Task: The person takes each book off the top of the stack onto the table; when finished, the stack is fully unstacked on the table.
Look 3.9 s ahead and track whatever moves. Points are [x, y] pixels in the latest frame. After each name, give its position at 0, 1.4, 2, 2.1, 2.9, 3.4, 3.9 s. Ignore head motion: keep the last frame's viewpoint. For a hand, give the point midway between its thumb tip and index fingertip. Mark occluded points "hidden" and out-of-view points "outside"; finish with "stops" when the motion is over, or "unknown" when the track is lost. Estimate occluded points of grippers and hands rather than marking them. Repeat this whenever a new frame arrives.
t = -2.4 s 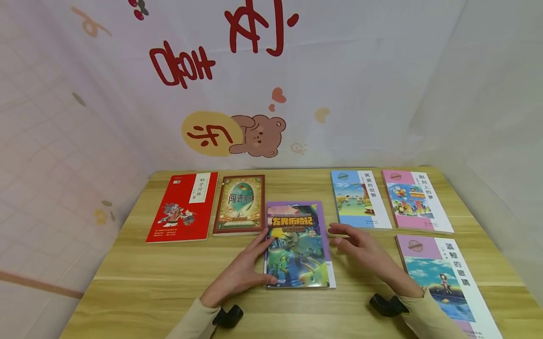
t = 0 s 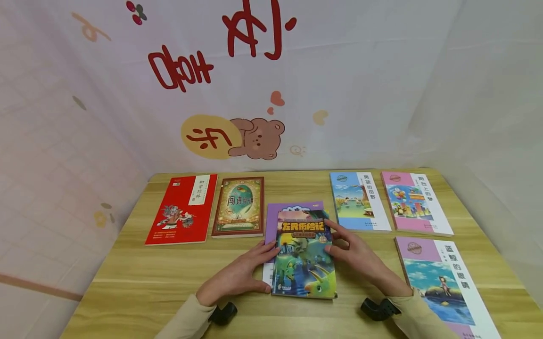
green dinosaur adventure book: [304, 252] [367, 270] [375, 278] [376, 278] [370, 282] stops
left hand: [277, 271] [275, 268] [276, 269] [276, 269] [276, 272] [271, 254] [274, 247]
right hand: [326, 234] [390, 252] [396, 257] [396, 258] [395, 260] [331, 253] [326, 258]

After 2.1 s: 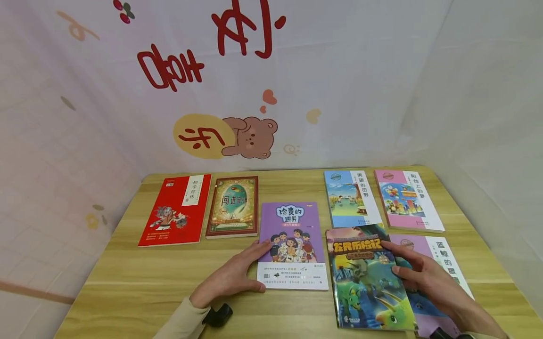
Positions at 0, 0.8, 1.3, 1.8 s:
left hand: [270, 268] [270, 271] [265, 254] [268, 246]
right hand: [389, 255] [388, 257] [325, 251] [319, 256]

